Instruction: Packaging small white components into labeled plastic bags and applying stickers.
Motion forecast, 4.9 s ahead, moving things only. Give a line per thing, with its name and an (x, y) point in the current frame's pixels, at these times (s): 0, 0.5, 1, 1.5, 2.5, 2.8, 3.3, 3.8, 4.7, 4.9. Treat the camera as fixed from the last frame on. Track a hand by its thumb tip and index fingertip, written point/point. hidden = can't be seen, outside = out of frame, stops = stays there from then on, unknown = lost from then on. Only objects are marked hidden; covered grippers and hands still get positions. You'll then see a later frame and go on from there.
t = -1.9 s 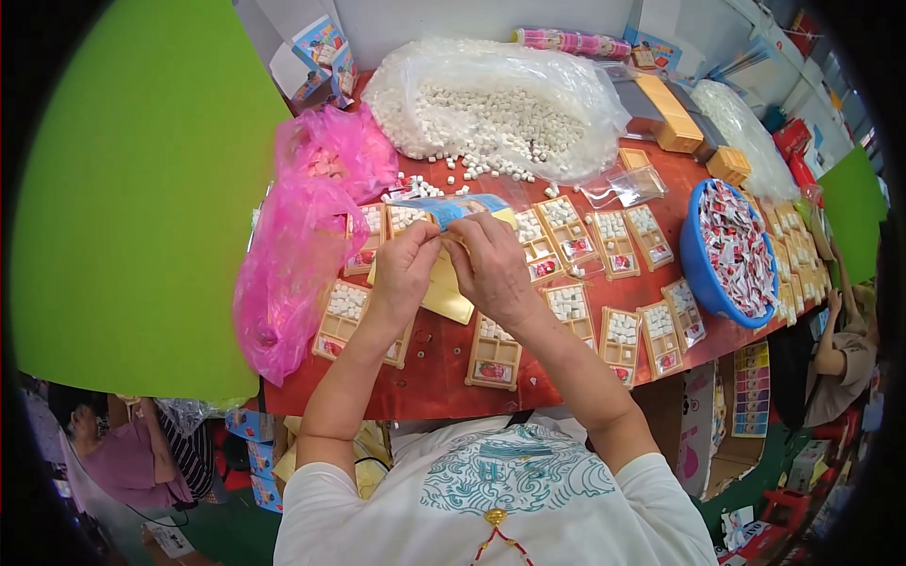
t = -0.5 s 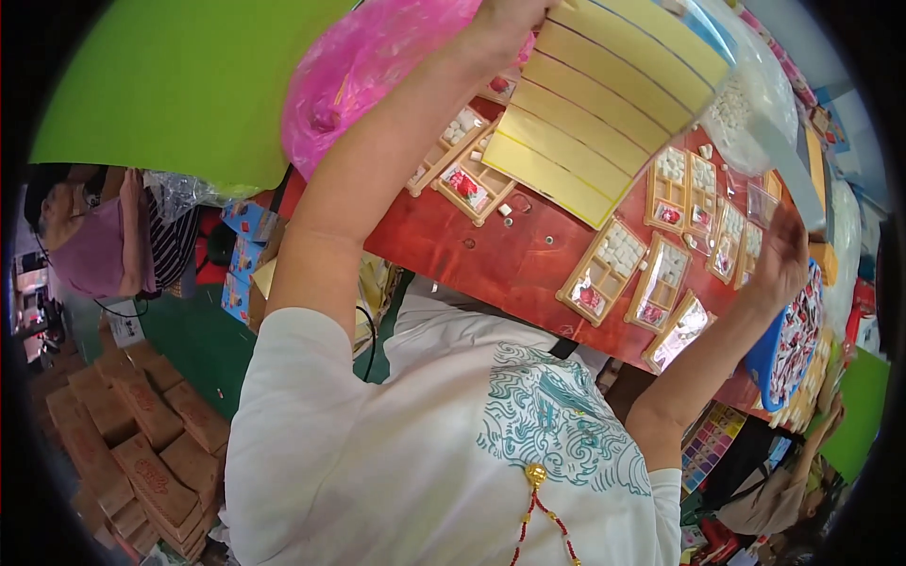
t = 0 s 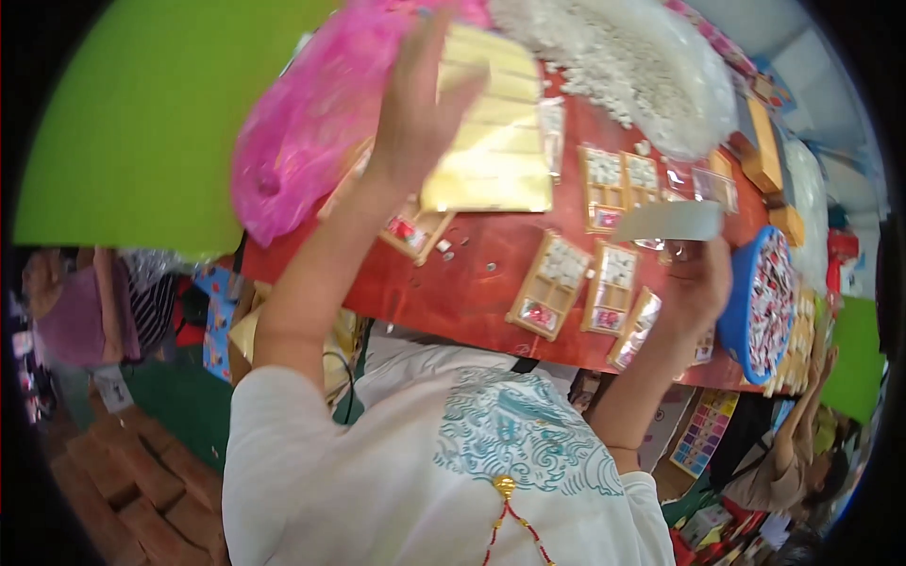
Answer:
blue label sticker: (670, 221) (554, 258) (572, 232) (628, 269) (510, 289) (503, 287) (506, 284) (509, 283) (527, 291) (538, 304)
tan tray of white pieces: (551, 284) (551, 284) (551, 284) (550, 279) (521, 282) (521, 281) (524, 277) (528, 277) (540, 285) (546, 293)
blue label sticker: (527, 20) (461, 31) stops
left hand: (483, 76)/(459, 13) (552, 246)/(572, 232) (546, 226)/(568, 208) (541, 357)/(567, 334) (497, 357)/(518, 348) (506, 337)/(521, 308) (503, 338)/(522, 301) (507, 337)/(521, 305) (505, 333)/(533, 311) (511, 333)/(533, 292)
right hand: (714, 244)/(704, 223) (626, 242)/(613, 222) (598, 254)/(595, 253) (651, 288)/(642, 278) (542, 291)/(546, 287) (538, 292)/(543, 288) (562, 302)/(562, 283) (550, 263)/(560, 250) (549, 264)/(546, 260) (562, 271)/(558, 261)

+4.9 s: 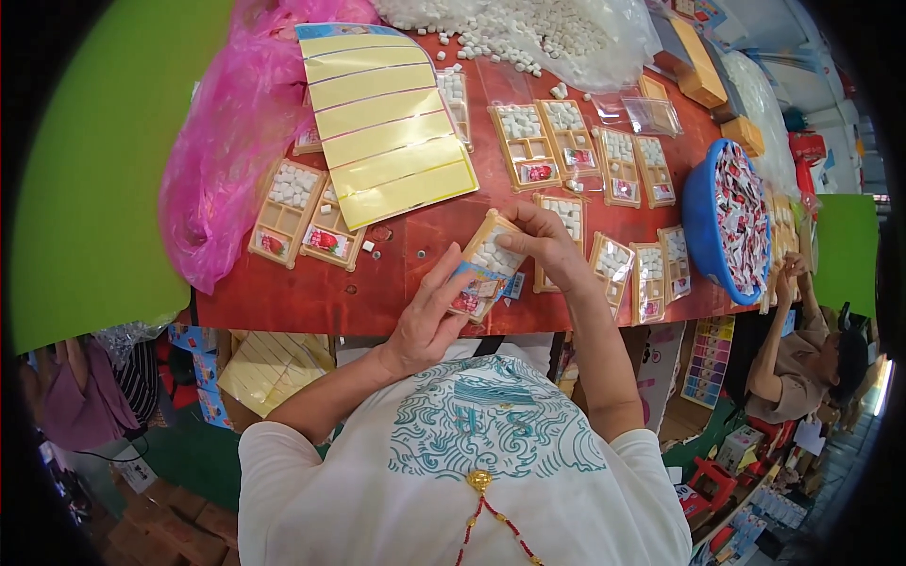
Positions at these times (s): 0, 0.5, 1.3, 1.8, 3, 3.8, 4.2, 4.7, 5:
blue label sticker: (481, 279) (486, 286) (483, 275) (485, 279) (462, 266) (468, 296) (463, 302) (461, 316) (458, 308)
tan tray of white pieces: (486, 266) (488, 272) (489, 260) (488, 266) (454, 241) (444, 324) (433, 323) (432, 322) (433, 315)
left hand: (461, 315)/(470, 268) (469, 282)/(469, 235) (460, 275)/(451, 248) (467, 268)/(471, 269) (429, 257)/(440, 225) (455, 310)/(457, 307) (458, 307)/(450, 306) (463, 312)/(462, 305) (461, 307)/(466, 291)
right hand: (499, 239)/(494, 230) (493, 241)/(490, 231) (505, 237)/(501, 222) (503, 238)/(497, 214) (530, 284)/(530, 277) (490, 303)/(490, 292) (476, 307)/(477, 299) stops

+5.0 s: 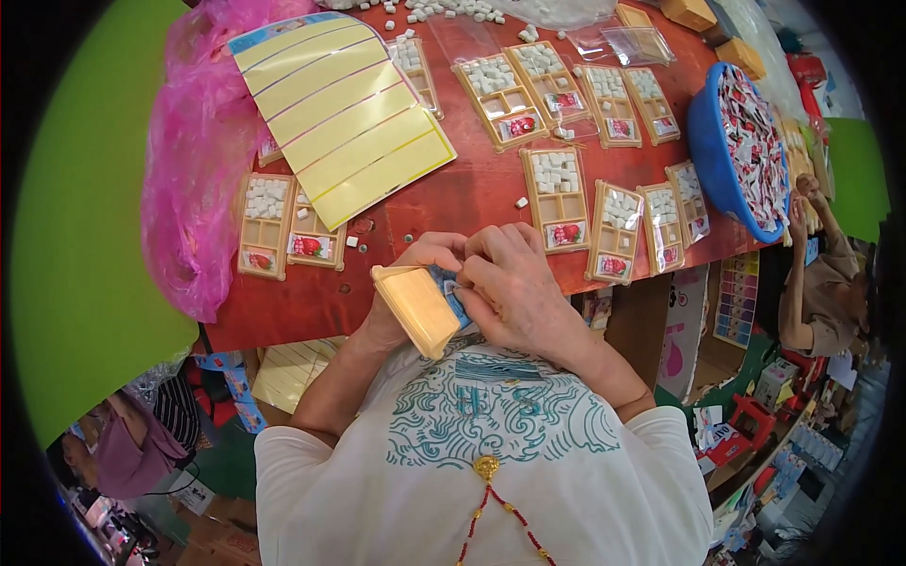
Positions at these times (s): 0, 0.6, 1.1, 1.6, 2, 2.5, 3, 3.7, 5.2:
blue label sticker: (450, 294) (458, 304) (456, 293) (455, 266) (456, 240) (457, 243) (458, 259) (466, 263) (456, 257)
tan tray of white pieces: (426, 306) (427, 313) (431, 310) (442, 274) (455, 246) (460, 255) (465, 269) (467, 276) (473, 268)
left hand: (452, 293)/(456, 274) (452, 305)/(439, 297) (452, 316)/(444, 302) (405, 251)/(441, 242) (441, 255)/(457, 240) (447, 261)/(465, 234) (451, 261)/(476, 246) (455, 265)/(483, 258) (457, 264)/(478, 240)
right hand: (470, 291)/(470, 279) (468, 278)/(471, 265) (465, 284)/(454, 249) (481, 249)/(470, 220) (483, 224)/(487, 181) (482, 241)/(482, 222) (482, 257)/(472, 235) (492, 264)/(498, 256) (518, 251)/(488, 238)

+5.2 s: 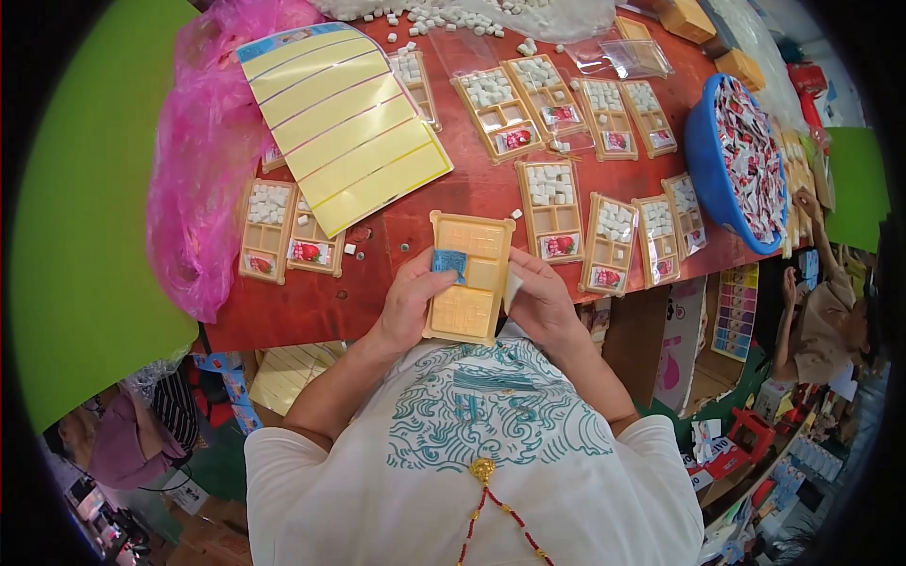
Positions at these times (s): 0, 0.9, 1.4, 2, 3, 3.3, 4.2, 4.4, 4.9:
blue label sticker: (450, 266) (468, 279) (466, 266) (459, 254) (459, 264) (462, 270) (479, 280) stops
tan tray of white pieces: (467, 277) (484, 287) (483, 274) (474, 266) (473, 276) (473, 284) (485, 296) stops
left hand: (451, 273)/(472, 250) (472, 304)/(489, 261) (472, 292)/(481, 254) (466, 281)/(474, 245) (462, 291)/(472, 254) (466, 297)/(472, 262) (477, 291)/(490, 277) (479, 286)/(488, 280) (472, 282)/(483, 274)
right hand: (511, 262)/(482, 248) (523, 258)/(502, 250) (500, 273)/(504, 253) (491, 277)/(485, 260) (489, 284)/(485, 279) (493, 295)/(490, 287) (501, 321)/(498, 307) (506, 319)/(501, 305) (575, 300)/(550, 280)

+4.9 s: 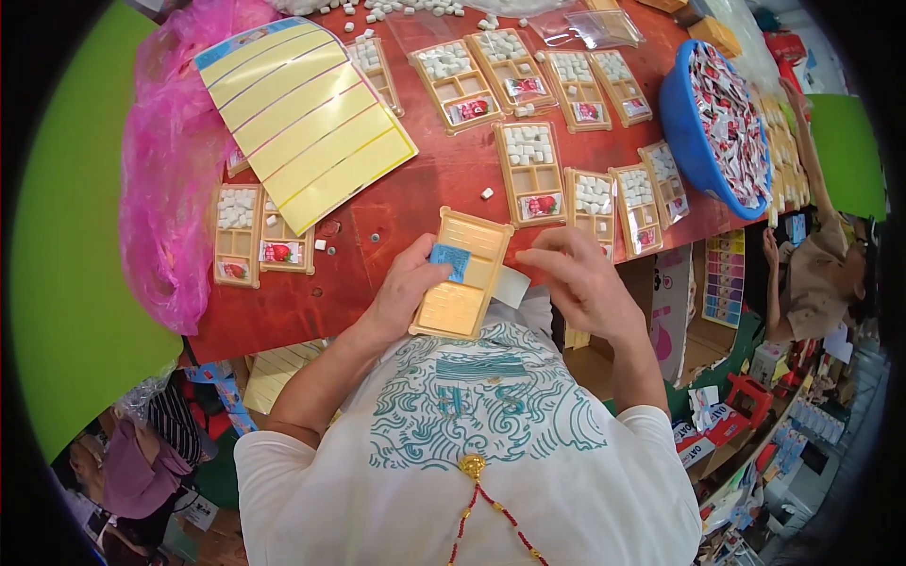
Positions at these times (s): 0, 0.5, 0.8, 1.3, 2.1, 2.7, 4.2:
blue label sticker: (452, 262) (458, 264) (461, 268) (461, 271) (467, 276) (490, 263) (538, 242)
tan tray of white pieces: (462, 275) (464, 277) (466, 278) (465, 279) (466, 280) (484, 272) (531, 255)
left hand: (448, 266)/(459, 258) (456, 269)/(469, 256) (462, 274)/(471, 262) (459, 286)/(476, 253) (465, 282)/(475, 260) (486, 271)/(490, 249) (472, 226)/(493, 199)
right hand: (556, 277)/(529, 258) (509, 290)/(507, 278) (493, 284)/(486, 271) (486, 283)/(479, 269) (486, 264)/(490, 206) (496, 249)/(493, 202) (556, 277)/(562, 254)

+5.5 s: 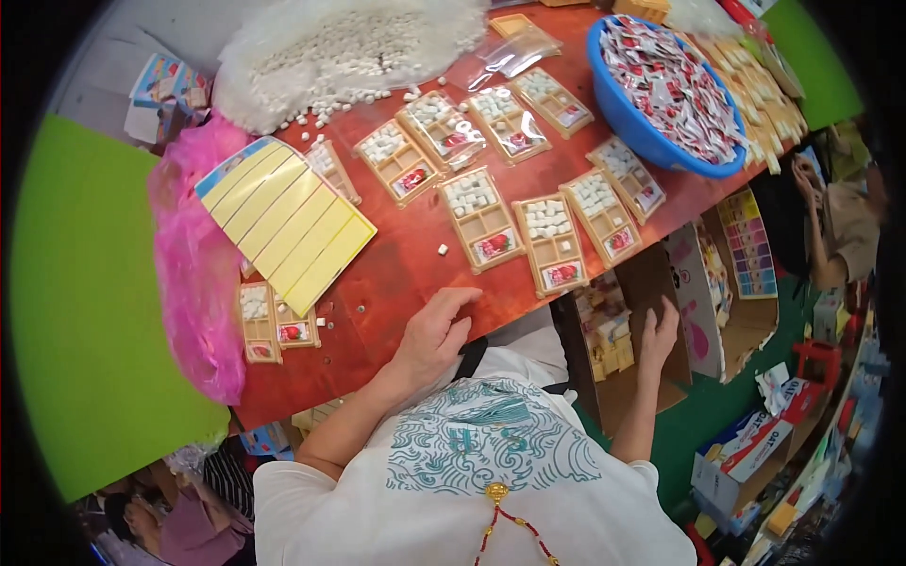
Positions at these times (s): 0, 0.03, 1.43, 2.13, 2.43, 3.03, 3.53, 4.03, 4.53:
yellow sticker backing sheet: (287, 224) (287, 224) (287, 224) (276, 222) (286, 213) (258, 255) (278, 322) (282, 317) (270, 238)
tan tray of white pieces: (481, 218) (481, 218) (435, 257) (420, 270) stops
blue label sticker: (232, 164) (232, 164) (232, 164) (229, 170) (240, 163) (258, 151) (242, 212) (254, 203) (367, 86)
left hand: (464, 324)/(476, 296) (463, 318)/(474, 290) (404, 288)/(396, 284) (248, 257)/(237, 243) (221, 202)/(224, 191) (205, 220)/(218, 219) (225, 252)/(236, 254) (237, 243)/(249, 246) (192, 233)/(202, 231)
right hand: (649, 313)/(660, 300) (648, 305)/(658, 290) (462, 284)/(450, 265) (344, 264)/(323, 231) (350, 264)/(327, 238) (240, 207)/(225, 197) (226, 237)/(219, 227) (239, 226)/(234, 221) (373, 67)/(357, 69)

